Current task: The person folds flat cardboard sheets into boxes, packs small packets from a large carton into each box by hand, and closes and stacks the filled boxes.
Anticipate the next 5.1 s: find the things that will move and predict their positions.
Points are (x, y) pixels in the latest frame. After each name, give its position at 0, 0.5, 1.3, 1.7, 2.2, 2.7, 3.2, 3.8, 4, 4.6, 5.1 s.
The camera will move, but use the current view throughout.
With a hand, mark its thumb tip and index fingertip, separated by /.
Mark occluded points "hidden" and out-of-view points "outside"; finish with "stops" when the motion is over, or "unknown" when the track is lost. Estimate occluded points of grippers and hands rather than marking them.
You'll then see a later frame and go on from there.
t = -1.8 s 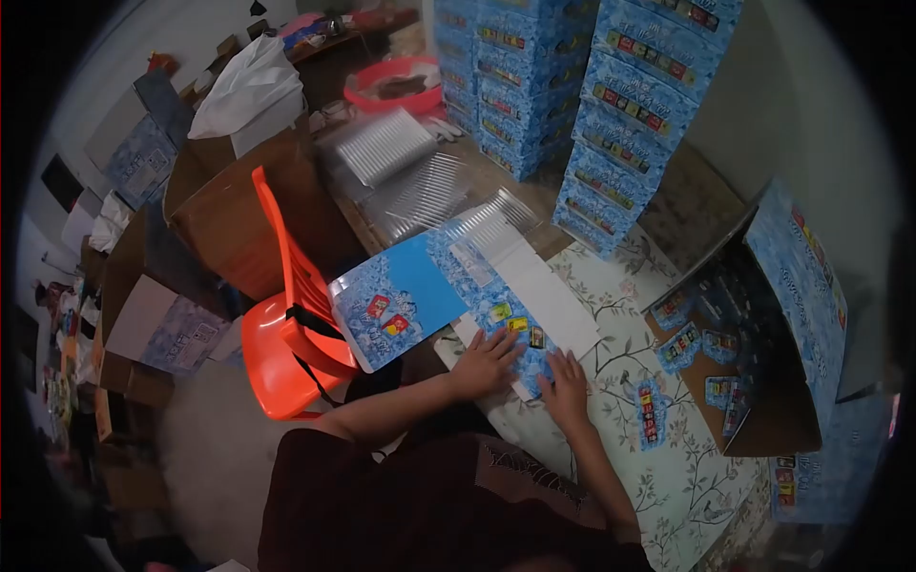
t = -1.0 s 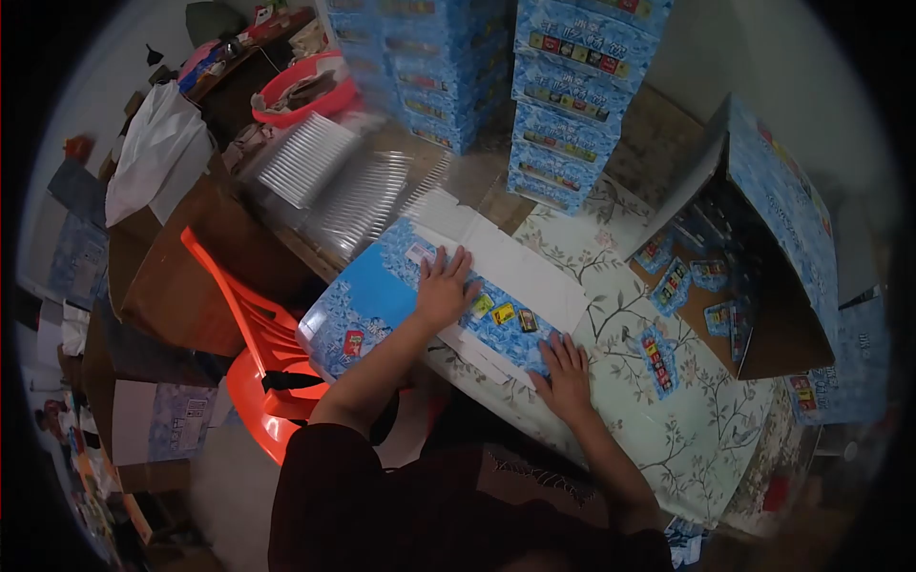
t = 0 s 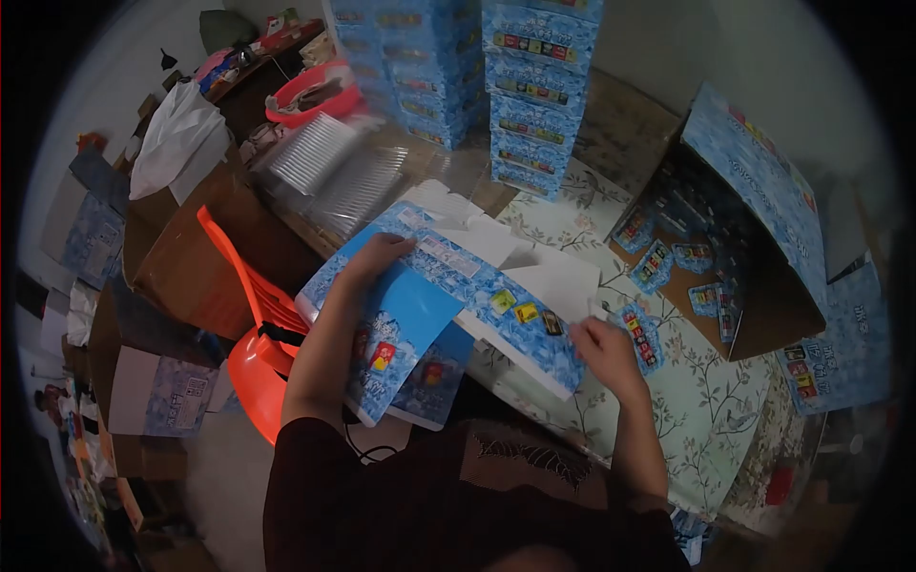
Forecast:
blue printed folding box with white interior: (458, 283) (529, 223) (623, 196) (565, 267) (573, 274) (581, 274) (584, 273) (581, 274) (588, 278) (572, 271) (570, 273)
black cable: (375, 452) (375, 452) (375, 452) (375, 452) (375, 452) (375, 452) (375, 452) (375, 452) (375, 452) (361, 487) (276, 450)
left hand: (414, 240)/(409, 251) (500, 195)/(505, 172) (452, 275)/(444, 225) unknown
right hand: (571, 335)/(575, 337) (573, 235)/(559, 238) (678, 304)/(681, 292) (601, 338)/(601, 327) (599, 351)/(600, 340) (600, 355)/(600, 350) (600, 354)/(601, 351) (598, 353)/(600, 351) (599, 355)/(602, 352) (603, 345)/(603, 342) (605, 339)/(606, 334)

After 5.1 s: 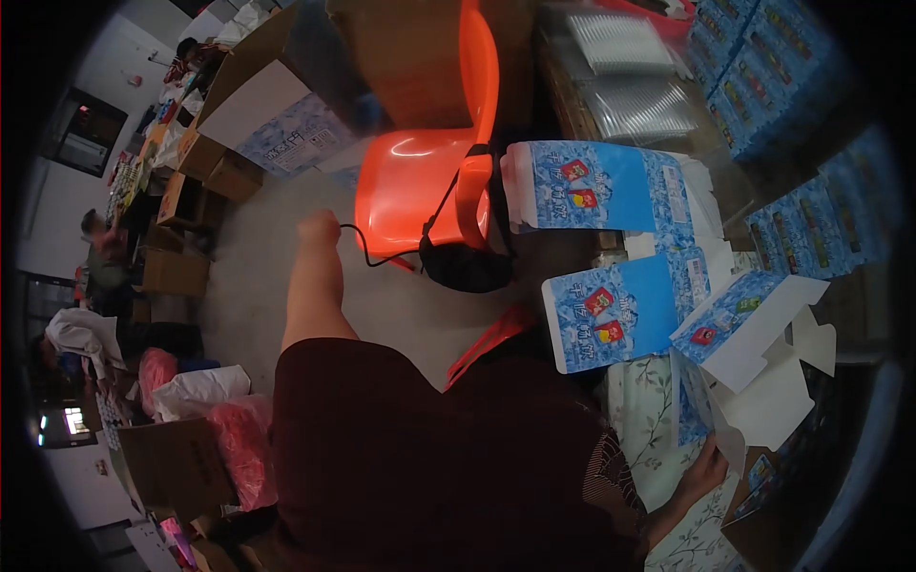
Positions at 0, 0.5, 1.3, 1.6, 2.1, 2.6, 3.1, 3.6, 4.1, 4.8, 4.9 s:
blue printed folding box with white interior: (744, 365) (776, 351) (782, 324) (741, 350) (744, 352) (728, 343) (731, 364) (731, 336) (724, 344) (771, 363) (771, 363)
clear ribbed plastic tray: hidden hidden hidden hidden hidden hidden hidden hidden (701, 151) (732, 244) (748, 286)
black cable: (368, 257) (408, 286) hidden hidden hidden hidden hidden hidden hidden hidden hidden
left hand: (331, 241)/(326, 233) (391, 292)/(390, 259) (694, 333)/(728, 302) (721, 386)/(724, 376) (788, 284)/(807, 279) (726, 327)/(744, 326) (741, 316)/(733, 282) (700, 291)/(704, 302) (689, 166)/(692, 162) (695, 288)/(696, 283) (703, 322)/(701, 318)
right hand: (715, 438)/(715, 433) (743, 439)/(746, 430) (741, 417)/(745, 412) (696, 431)/(716, 418) (672, 384)/(700, 365) (754, 353)/(760, 330) (742, 385)/(763, 372) (696, 424)/(707, 408) (694, 401)/(708, 392) (777, 386)/(791, 373) (780, 390)/(791, 384)

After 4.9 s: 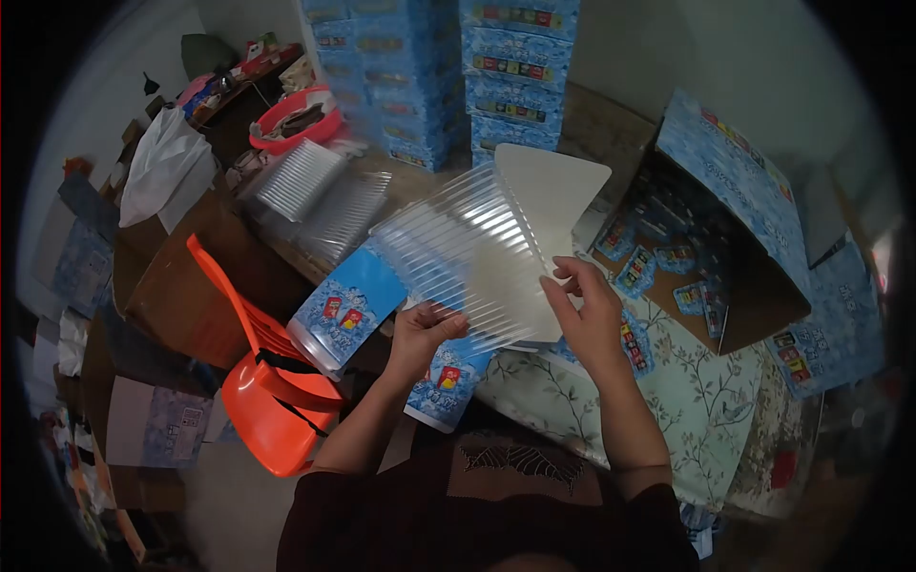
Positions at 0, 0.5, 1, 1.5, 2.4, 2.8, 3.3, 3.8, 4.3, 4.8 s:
blue printed folding box with white interior: (518, 279) (518, 279) (494, 270) (449, 259) stops
clear ribbed plastic tray: (469, 257) (550, 285) (487, 286) (460, 270) stops
large blue printed carton: (716, 222) (716, 222) (716, 222) (716, 222) (728, 203) (726, 215) (730, 215) (718, 227) stops
small blue packet: (634, 343) (631, 338) (628, 333) (614, 388) stops
left hand: (459, 316)/(458, 315) (362, 235)/(340, 235) (430, 267)/(430, 244) (586, 347)/(598, 323) unknown
right hand: (554, 281)/(559, 266) (590, 277)/(597, 280) (629, 345)/(643, 336) (715, 271)/(703, 266) (754, 242)/(745, 235) (734, 305)/(730, 292) (747, 273)/(736, 267) (694, 385)/(707, 375) (669, 409)/(683, 395) (672, 359)/(677, 353)

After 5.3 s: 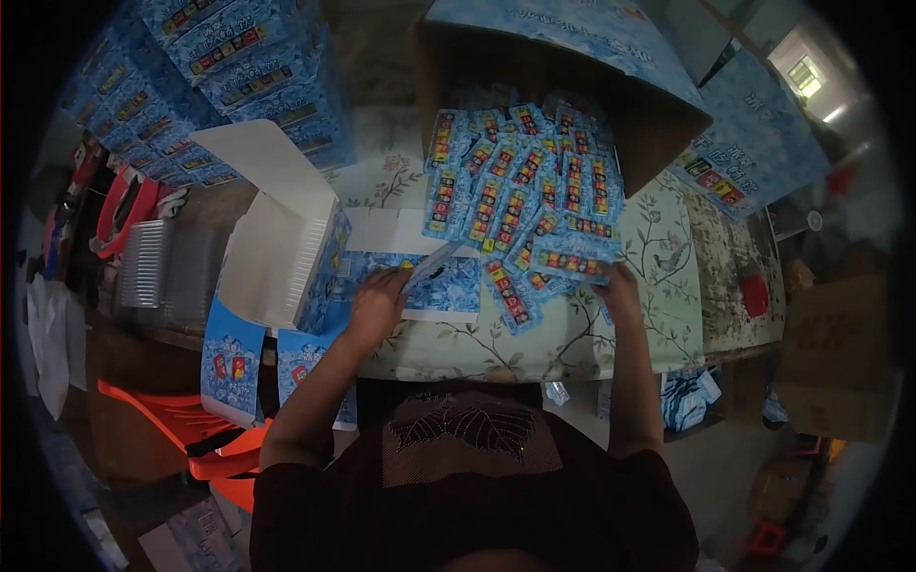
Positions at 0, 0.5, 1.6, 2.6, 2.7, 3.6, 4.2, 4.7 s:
bunch of blue packets: (570, 263) (466, 299) (471, 320) (457, 317) stops
left hand: (408, 297)/(411, 266) (425, 316)/(422, 307) (444, 334)/(446, 305) (429, 330)/(425, 293) (431, 327)/(422, 283) (433, 343)/(427, 302) (433, 345)/(427, 304) (436, 345)/(420, 295)
right hand: (603, 263)/(601, 261) (513, 286)/(513, 287) (527, 199)/(542, 203) (449, 296)/(460, 283) (436, 274)/(456, 274) (415, 215)/(439, 194) (388, 221)/(414, 199) (427, 278)/(428, 261)

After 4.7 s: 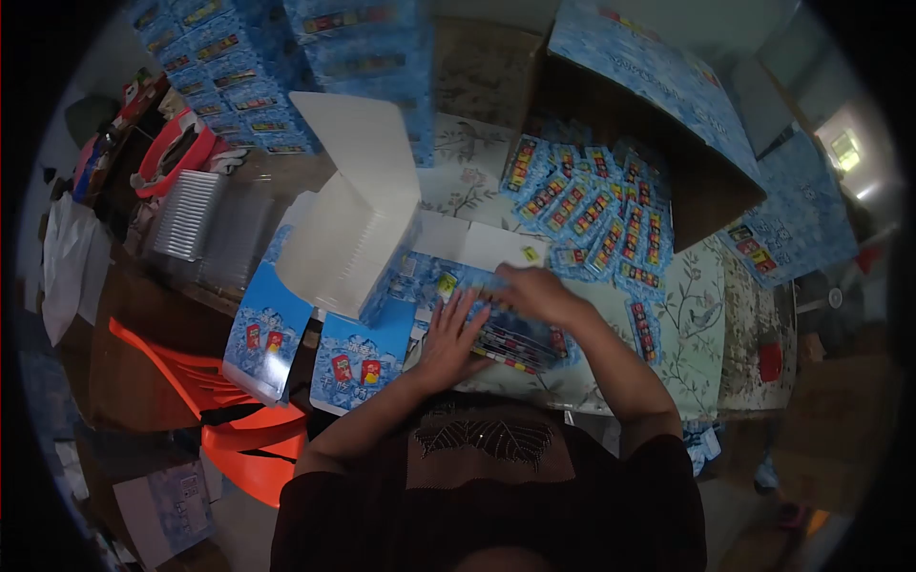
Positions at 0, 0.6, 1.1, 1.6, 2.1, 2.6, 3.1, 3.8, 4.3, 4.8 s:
blue printed folding box with white interior: (346, 246) (346, 246) (346, 246) (356, 241) (493, 272) (497, 258) (410, 240) (395, 241) stops
bunch of blue packets: (512, 340) (517, 344) (505, 335) (524, 323) (476, 242) (488, 304) (414, 284) (400, 278) stops
bunch of blue packets: hidden hidden hidden hidden hidden hidden (655, 238) (659, 224) (635, 237) (585, 261)
left hand: (491, 360)/(491, 310) (493, 360)/(509, 310) (491, 355)/(478, 293) (302, 234)/(285, 211) (433, 268)/(429, 271) (450, 265)/(444, 267) (370, 254)/(368, 243) (558, 227)/(540, 198) (564, 253)/(555, 240) (565, 273)/(565, 259)
right hand: (496, 294)/(500, 279) (556, 314)/(572, 301) (519, 354)/(532, 301) (532, 363)/(548, 305) (485, 285)/(507, 219) (455, 272)/(476, 257) (642, 245)/(656, 242) (667, 232)/(665, 245) (645, 245)/(646, 239) (602, 269)/(605, 272)

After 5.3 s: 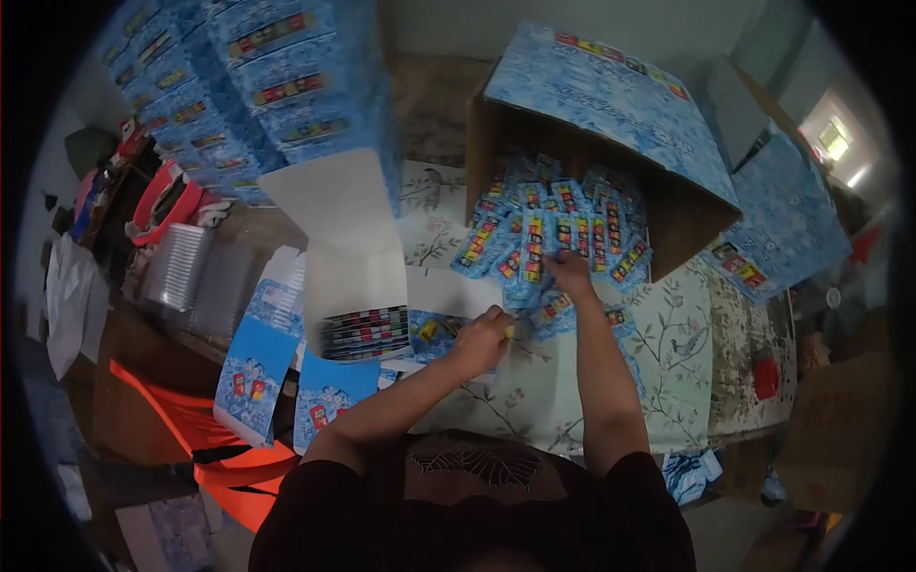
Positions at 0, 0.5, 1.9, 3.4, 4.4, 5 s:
bunch of blue packets: (535, 250) (526, 274) (542, 388) (543, 382) (536, 391) (534, 402)
small yellow piece: (511, 332) (120, 375) hidden hidden hidden hidden
left hand: (505, 340)/(512, 322) (135, 354)/(105, 384) (519, 397)/(525, 364) (504, 406)/(524, 361) (503, 416)/(514, 368) (499, 417)/(522, 365)
right hand: (544, 261)/(554, 268) (543, 258)/(561, 258) (552, 314)/(550, 298) (561, 341)/(583, 305) (537, 361)/(548, 346) (606, 369)/(624, 364)

